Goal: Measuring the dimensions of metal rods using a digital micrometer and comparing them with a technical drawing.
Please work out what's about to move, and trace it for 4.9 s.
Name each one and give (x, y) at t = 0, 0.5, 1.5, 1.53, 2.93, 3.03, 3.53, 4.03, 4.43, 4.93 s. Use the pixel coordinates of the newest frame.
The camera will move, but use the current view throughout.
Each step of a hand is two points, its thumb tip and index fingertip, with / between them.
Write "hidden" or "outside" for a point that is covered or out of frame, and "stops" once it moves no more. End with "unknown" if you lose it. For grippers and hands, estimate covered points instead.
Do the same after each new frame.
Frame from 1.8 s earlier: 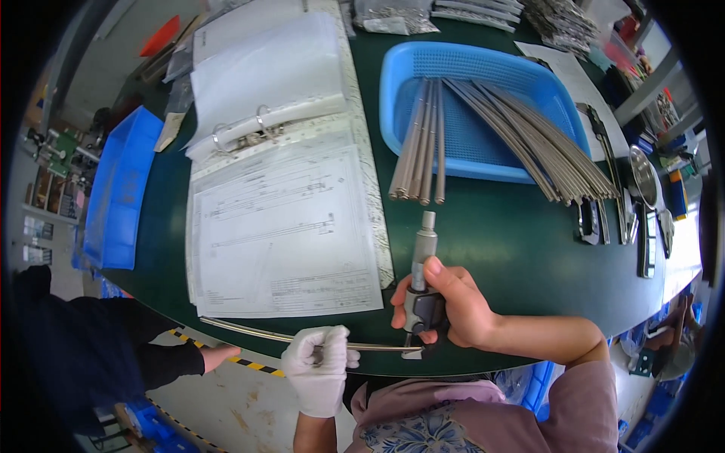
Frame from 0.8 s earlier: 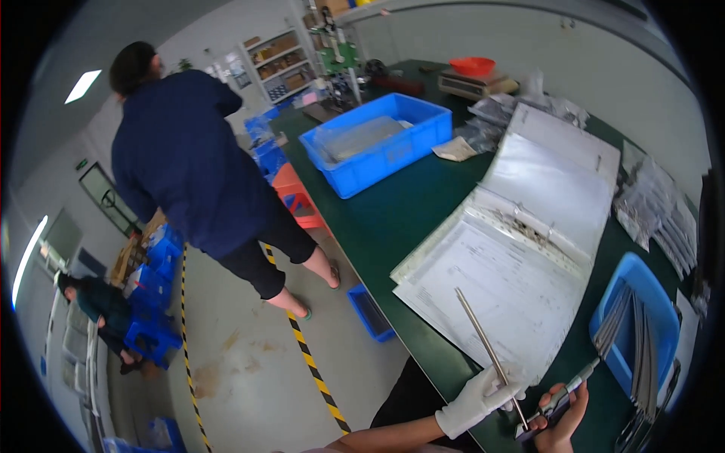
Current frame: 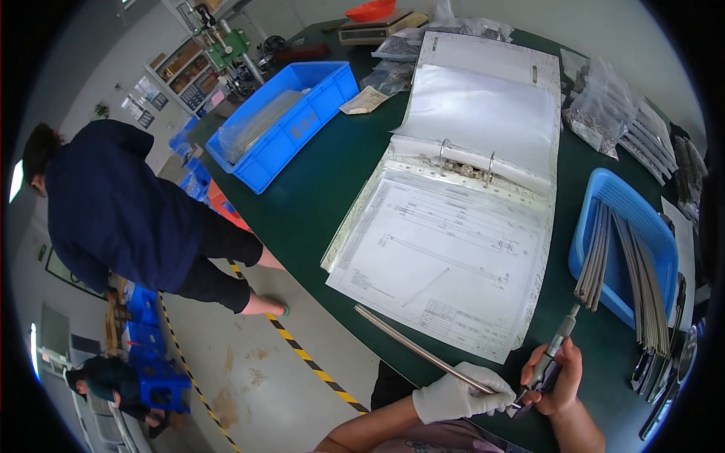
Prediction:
metal rod: (436, 362) (434, 368) (427, 363) (426, 363) (427, 366) (427, 366) (425, 367) (426, 366) (423, 369) (420, 360)
gray digital micrometer: (546, 365) (546, 371) (529, 365) (528, 365) (530, 365) (530, 365) (531, 366) (533, 366) (530, 369) (536, 367)
left hand: (504, 401)/(510, 397) (503, 405)/(506, 403) (467, 390)/(470, 388) (466, 390)/(470, 387) (465, 392)/(470, 391) (465, 393)/(470, 391) (463, 393)/(467, 392) (462, 394)/(467, 392) (458, 397)/(464, 393) (475, 393)/(480, 393)
right hand: (577, 333)/(535, 362) (577, 337)/(533, 366) (553, 332)/(510, 359) (553, 332)/(509, 359) (558, 330)/(508, 361) (558, 330)/(508, 361) (558, 331)/(507, 362) (558, 333)/(512, 362) (558, 336)/(507, 364) (560, 341)/(511, 364)

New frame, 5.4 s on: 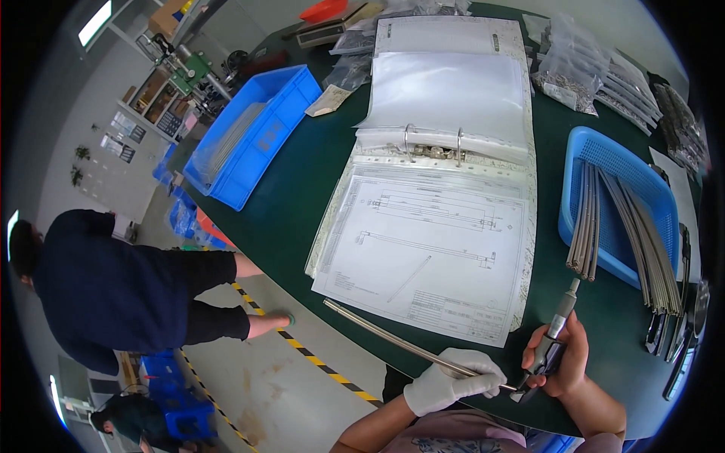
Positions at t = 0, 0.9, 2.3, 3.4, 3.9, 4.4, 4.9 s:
metal rod: (417, 351) (420, 349) hidden (406, 345) (441, 303) (434, 279) (446, 288)
gray digital micrometer: (548, 345) (550, 346) (613, 384) (650, 360) hidden hidden hidden
left hand: (495, 379)/(499, 379) (497, 379)/(501, 380) (451, 367)/(454, 373) (465, 365)/(471, 367) (512, 344)/(519, 342) (512, 316)/(517, 314) (514, 323)/(521, 319)
right hand: (578, 306)/(534, 345) (579, 306)/(537, 343) (609, 380)/(609, 382) (656, 343)/(655, 356) unknown

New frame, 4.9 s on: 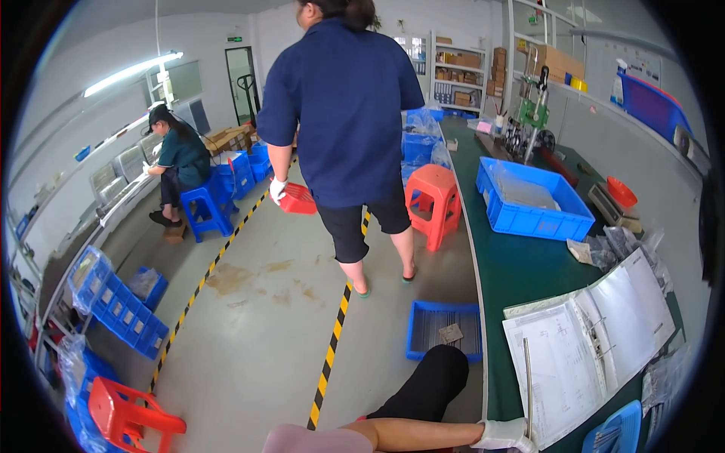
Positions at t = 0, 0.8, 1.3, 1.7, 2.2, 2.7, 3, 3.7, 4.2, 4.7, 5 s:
metal rod: (529, 402) (496, 416) (491, 412) (499, 416) (500, 416) (499, 415) (498, 413) outside (485, 427) (503, 411) (503, 420)
left hand: outside outside outside outside outside outside (504, 452)/outside (419, 448)/(407, 440) (475, 409)/(464, 413) (512, 441)/(501, 452) (507, 435)/(501, 446)

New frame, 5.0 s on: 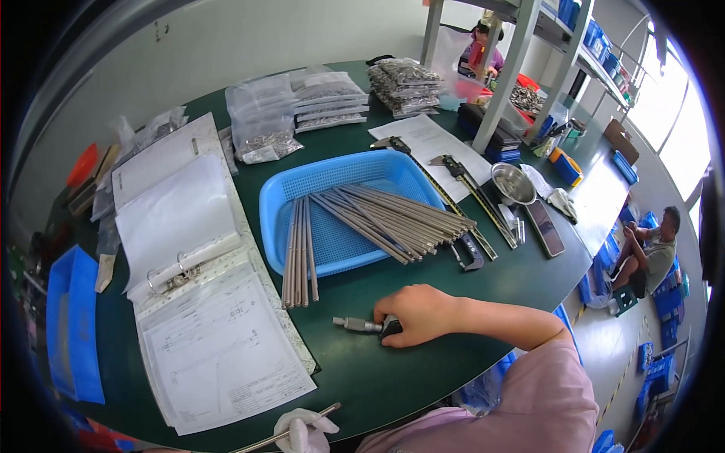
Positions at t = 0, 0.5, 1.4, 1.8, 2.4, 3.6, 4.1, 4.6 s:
metal rod: (278, 437) (270, 440) (266, 437) (248, 428) (210, 401) (228, 366) stops
gray digital micrometer: (379, 327) (407, 291) stops
black digital micrometer: (467, 251) (467, 251) (485, 245) (553, 201) (320, 331) (279, 305) (278, 308) (280, 311)
left hand: (296, 421)/(312, 417) (304, 418)/(322, 416) (304, 415)/(322, 413) (273, 417)/(294, 414) (222, 393)/(257, 399) (232, 366)/(261, 381) (231, 362)/(256, 378) (225, 361)/(252, 375)
right hand: (388, 343)/(384, 321) (413, 300)/(414, 273) (488, 233)/(486, 222) (554, 211)/(547, 187) (352, 288)/(290, 338) (275, 245)/(259, 330) (294, 229)/(256, 334) (292, 228)/(254, 339)

